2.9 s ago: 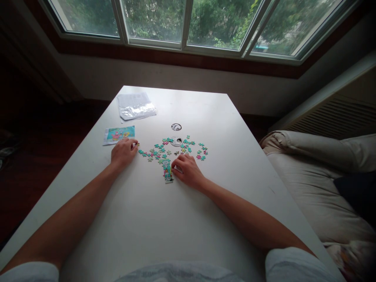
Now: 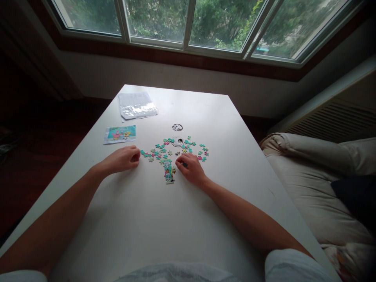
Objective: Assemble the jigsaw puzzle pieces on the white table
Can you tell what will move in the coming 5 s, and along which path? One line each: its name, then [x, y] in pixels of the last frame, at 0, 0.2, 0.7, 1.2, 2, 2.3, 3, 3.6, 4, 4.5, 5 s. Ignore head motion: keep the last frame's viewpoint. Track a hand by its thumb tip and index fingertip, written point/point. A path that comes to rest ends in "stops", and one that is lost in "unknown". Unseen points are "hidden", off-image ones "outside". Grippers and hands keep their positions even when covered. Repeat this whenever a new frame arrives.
yellow patterned puzzle piece: hidden [136, 157] [136, 157] [140, 159] [163, 166] [168, 169] [173, 169] stops
left hand: [137, 162]/[135, 162] [136, 159]/[138, 158] [135, 157]/[134, 159] [138, 160]/[139, 159] [162, 168]/[160, 167] [166, 171]/[166, 171] [165, 181]/[170, 179] [165, 181]/[171, 178] [166, 180]/[173, 176] stops
right hand: [178, 163]/[178, 166] [177, 163]/[178, 166] [178, 162]/[179, 165] [178, 163]/[179, 166] [172, 167]/[173, 167] [170, 170]/[170, 170] [175, 170]/[176, 169] [175, 171]/[176, 172] [174, 171]/[176, 170] [179, 165]/[178, 167] [179, 163]/[179, 165]

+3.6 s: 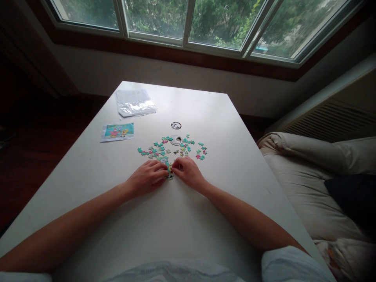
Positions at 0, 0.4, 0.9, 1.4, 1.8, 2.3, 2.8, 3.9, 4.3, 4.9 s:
yellow-green puzzle piece: [183, 149] [183, 149] [183, 149] [183, 149] [183, 149] [184, 148] [186, 149] [185, 154] [172, 167] [172, 167]
left hand: [164, 179]/[170, 176] [164, 178]/[171, 174] [164, 179]/[172, 173] [165, 181]/[172, 175] [165, 183]/[173, 175] [166, 182]/[176, 175] [165, 175]/[170, 172] [162, 178]/[168, 169] stops
right hand: [173, 169]/[174, 170] [173, 169]/[174, 169] [177, 164]/[177, 165] [178, 162]/[177, 163] [198, 144]/[196, 145] [187, 151]/[184, 148] [186, 153]/[185, 150] [186, 155]/[184, 156] [175, 168]/[172, 168] [174, 167]/[173, 168]

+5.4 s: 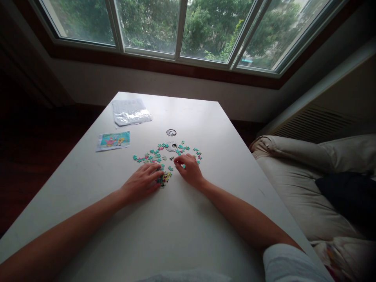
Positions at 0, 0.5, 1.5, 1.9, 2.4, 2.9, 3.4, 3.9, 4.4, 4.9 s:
teal patterned puzzle piece: [194, 156] [194, 156] [194, 156] hidden hidden hidden [189, 155] stops
left hand: [158, 183]/[164, 175] [165, 197]/[173, 184] [163, 195]/[173, 184] [164, 194]/[174, 186] [163, 189]/[172, 182] [160, 185]/[168, 179] stops
right hand: [177, 163]/[175, 164] [194, 148]/[193, 148] [198, 150]/[196, 149] [191, 153]/[189, 150] [191, 155]/[190, 153] [191, 155]/[191, 153] [189, 156]/[189, 155] [188, 154]/[186, 151] [187, 156]/[185, 153] [188, 155]/[186, 155]

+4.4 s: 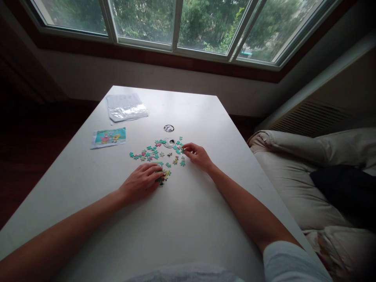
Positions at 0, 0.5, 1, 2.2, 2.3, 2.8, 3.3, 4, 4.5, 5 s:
teal patterned puzzle piece: [183, 150] [184, 151] [192, 153] hidden hidden [192, 154] [176, 161] [166, 171] [167, 172] hidden
right hand: [184, 152]/[182, 149] [186, 152]/[184, 151] [205, 143]/[203, 142] [193, 151]/[196, 151] [193, 151]/[195, 151] [192, 153]/[194, 152] [179, 162]/[177, 162] [168, 173]/[166, 173] [171, 172]/[169, 173] [203, 144]/[201, 144]

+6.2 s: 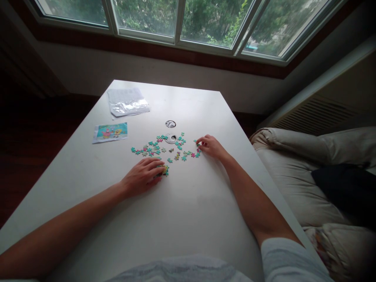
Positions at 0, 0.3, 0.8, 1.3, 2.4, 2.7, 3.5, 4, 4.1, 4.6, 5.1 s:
teal and pink puzzle piece: [199, 146] [199, 146] [199, 145] [198, 145] [169, 166] [170, 166] [172, 171] stops
right hand: [200, 147]/[198, 144] [199, 146]/[200, 146] [201, 147]/[199, 146] [199, 147]/[200, 146] [170, 167]/[170, 168] [170, 167]/[171, 168] [175, 155]/[174, 154] [177, 154]/[174, 153] [175, 155]/[175, 153] stops

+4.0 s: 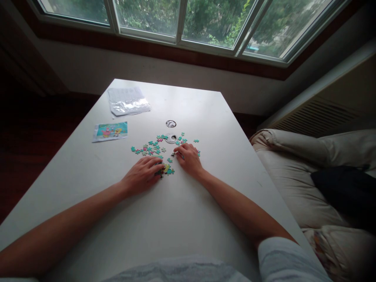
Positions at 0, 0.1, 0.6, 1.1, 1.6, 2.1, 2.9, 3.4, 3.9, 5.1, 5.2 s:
dark and white puzzle piece: [173, 155] [173, 155] [173, 155] [173, 154] [173, 154] [168, 161] [163, 167] [164, 171] [164, 176] stops
left hand: [159, 174]/[166, 168] [159, 174]/[166, 168] [159, 175]/[166, 168] [159, 174]/[166, 168] [159, 174]/[167, 168] [158, 173]/[162, 168] [159, 173]/[159, 170] [157, 174]/[159, 170] [157, 174]/[159, 170] [157, 176]/[166, 171] [158, 176]/[166, 171]
right hand: [177, 154]/[174, 153] [175, 154]/[175, 152] [174, 156]/[175, 152] [174, 157]/[173, 153] [174, 158]/[173, 154] [170, 163]/[168, 161] [166, 172]/[165, 172] [166, 176]/[166, 172] [167, 171]/[167, 172] [181, 153]/[180, 152] [181, 152]/[181, 153]

